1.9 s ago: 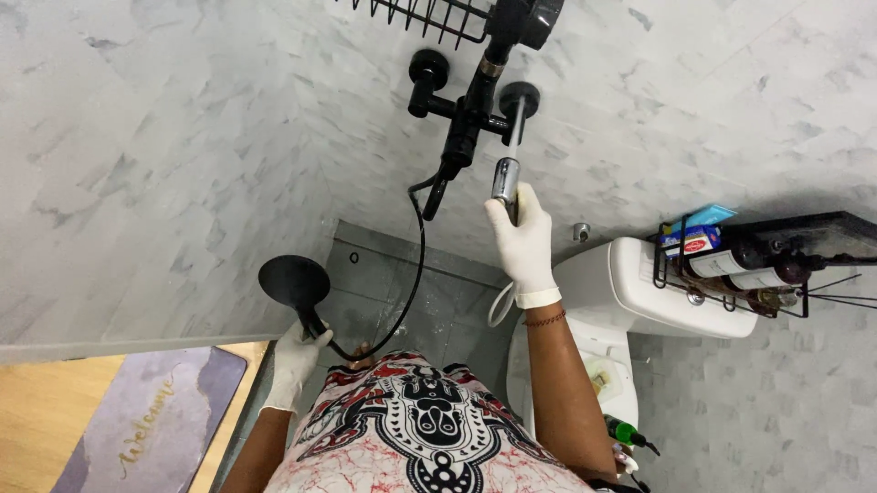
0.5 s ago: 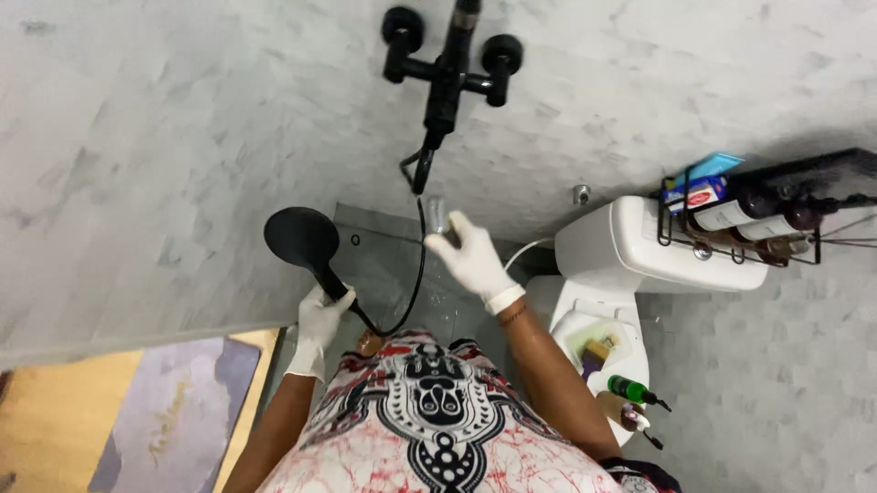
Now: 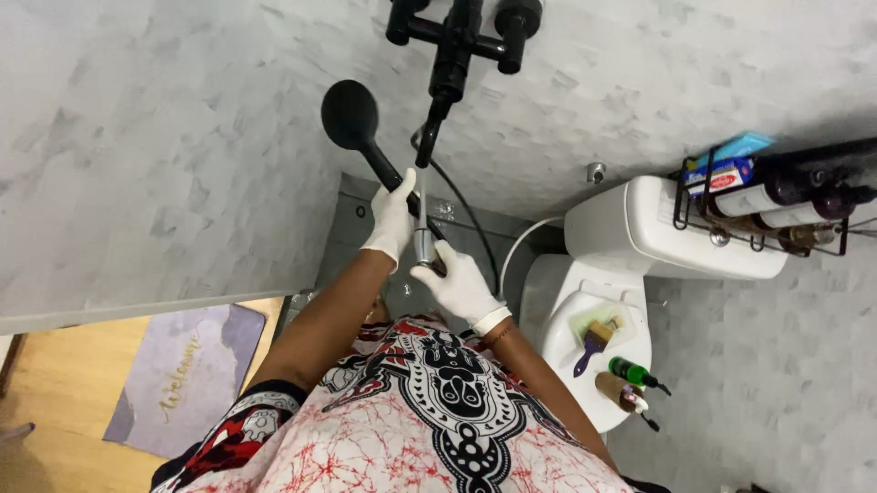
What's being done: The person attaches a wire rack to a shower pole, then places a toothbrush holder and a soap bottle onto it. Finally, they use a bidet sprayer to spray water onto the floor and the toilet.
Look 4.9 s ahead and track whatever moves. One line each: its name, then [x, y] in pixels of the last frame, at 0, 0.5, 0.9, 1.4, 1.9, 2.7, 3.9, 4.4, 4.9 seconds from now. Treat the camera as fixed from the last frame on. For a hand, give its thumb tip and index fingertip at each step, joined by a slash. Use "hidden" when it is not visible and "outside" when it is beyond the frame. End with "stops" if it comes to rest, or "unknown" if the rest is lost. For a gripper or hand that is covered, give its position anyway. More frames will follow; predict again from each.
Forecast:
black handheld shower head: [359, 130] [311, 133] [365, 125] [371, 148] [351, 140] [326, 169] [309, 220] [317, 225] [461, 167]
chrome bidet sprayer: [426, 251] [477, 265] [429, 240] [402, 215] [483, 240] [621, 227] [630, 169] [611, 168] [610, 183]
left hand: [412, 170]/[409, 183] [380, 161]/[372, 167] [420, 189]/[413, 183] [409, 204]/[410, 207] [402, 180]/[399, 183] [351, 210]/[345, 211] [343, 242]/[343, 245] [352, 243]/[353, 250] [472, 231]/[461, 220]
right hand: [412, 272]/[434, 264] [461, 281]/[477, 283] [413, 265]/[429, 260] [386, 247]/[400, 228] [452, 254]/[468, 246] [626, 216]/[627, 217] [656, 147]/[645, 153] [635, 147]/[619, 149] [460, 256]/[458, 223]

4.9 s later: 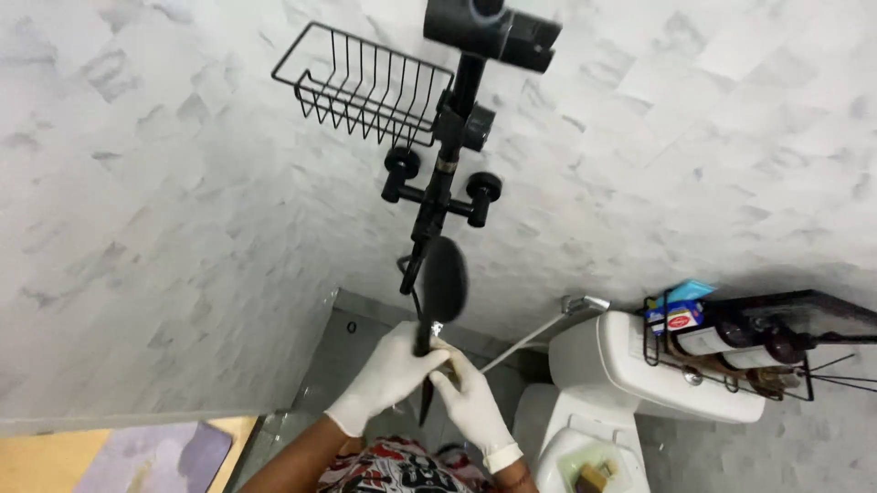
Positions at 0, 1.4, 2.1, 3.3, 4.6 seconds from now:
black handheld shower head: [438, 293] outside outside outside outside
left hand: [444, 351]/[436, 340] [458, 76]/outside [452, 52]/outside [455, 52]/outside [469, 49]/outside
right hand: [434, 375]/[435, 343] outside outside [540, 22]/outside [548, 21]/outside

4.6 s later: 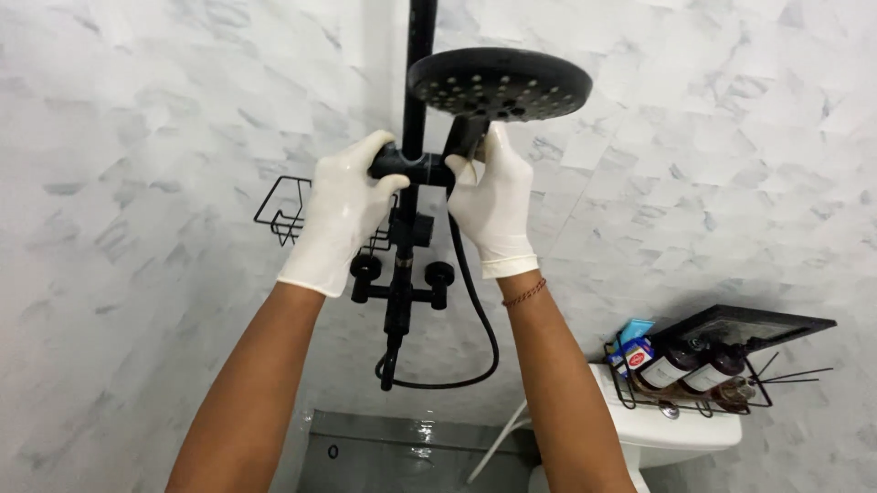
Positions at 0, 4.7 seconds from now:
right hand: [455, 156]/[468, 128] outside

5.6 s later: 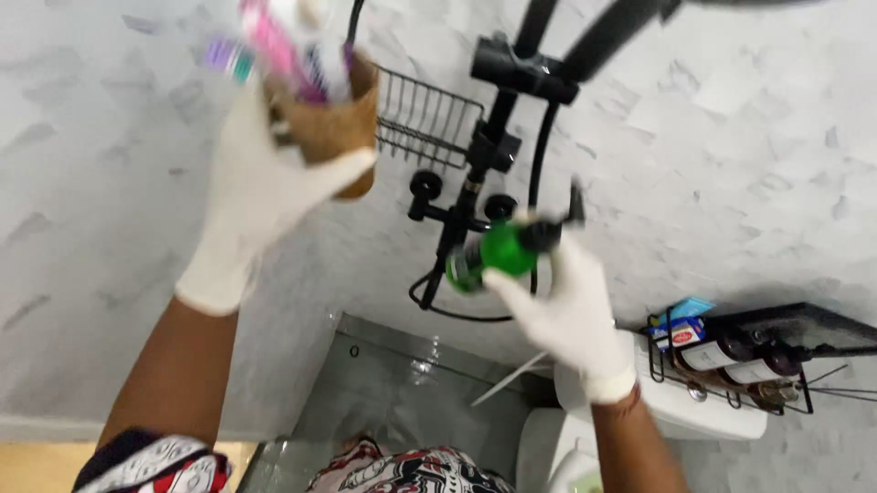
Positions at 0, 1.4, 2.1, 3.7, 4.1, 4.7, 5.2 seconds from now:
chrome bidet sprayer: [587, 330] [587, 330] [587, 330] [599, 318] [531, 479] outside outside
brown cup with toothbrushes: [329, 120] [377, 72] [382, 75] hidden hidden hidden hidden
green pump soap bottle: [499, 253] [428, 93] [436, 98] hidden hidden hidden hidden
left hand: [376, 162]/[303, 74] [389, 110]/[349, 2] [379, 116]/[330, 36] [451, 416]/[446, 382] outside outside outside
right hand: [490, 273]/[515, 221] [424, 127]/[449, 116] [436, 154]/[455, 133] [588, 324]/[585, 324] [551, 477]/[544, 460] outside outside

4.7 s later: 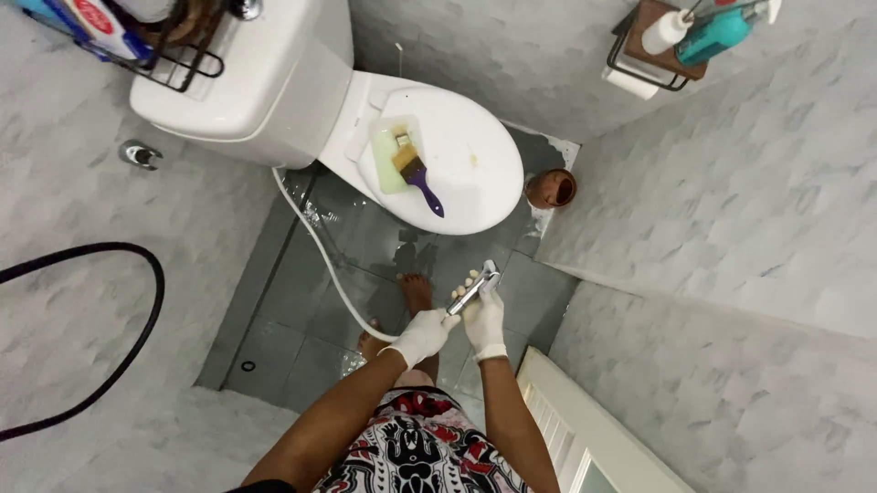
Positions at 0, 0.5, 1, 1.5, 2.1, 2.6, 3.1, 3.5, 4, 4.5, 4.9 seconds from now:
chrome bidet sprayer: [474, 288] [481, 282] [473, 245] [508, 241] [446, 148] [351, 251] [439, 355] [491, 384] [538, 365] [566, 343] [571, 346]
left hand: [456, 315]/[446, 321] [465, 304]/[452, 308] [460, 277]/[450, 287] [488, 268]/[477, 275] [440, 192]/[436, 200] [360, 290]/[364, 306] [390, 372]/[387, 375] [443, 383]/[434, 387] [492, 366]/[472, 372] [513, 347]/[490, 357] [521, 350]/[496, 359]
right hand: [493, 279]/[473, 273] [505, 271]/[481, 265] [494, 237]/[470, 235] [529, 232]/[505, 228] [462, 136]/[440, 140] [353, 238]/[344, 243] [451, 346]/[441, 345] [519, 383]/[497, 369] [560, 369]/[545, 351] [588, 348]/[576, 333] [594, 347]/[580, 333]

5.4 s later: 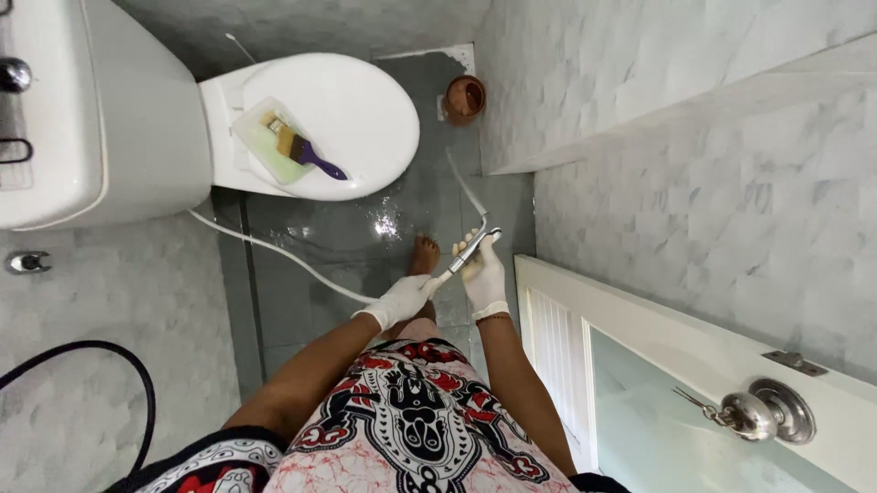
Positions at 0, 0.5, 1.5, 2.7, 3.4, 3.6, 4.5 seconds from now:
chrome bidet sprayer: [474, 248] [458, 169] [506, 164] [467, 292] [472, 221] [470, 196] [497, 190]
left hand: [439, 283]/[432, 296] [429, 221]/[425, 242] [465, 205]/[452, 229] [432, 326]/[431, 333] [440, 270]/[430, 289] [436, 246]/[429, 268] [454, 232]/[444, 253]
right hand: [492, 235]/[475, 230] [478, 155]/[458, 154] [525, 154]/[510, 147] [486, 284]/[468, 279] [492, 208]/[472, 207] [489, 183]/[469, 181] [517, 179]/[499, 173]

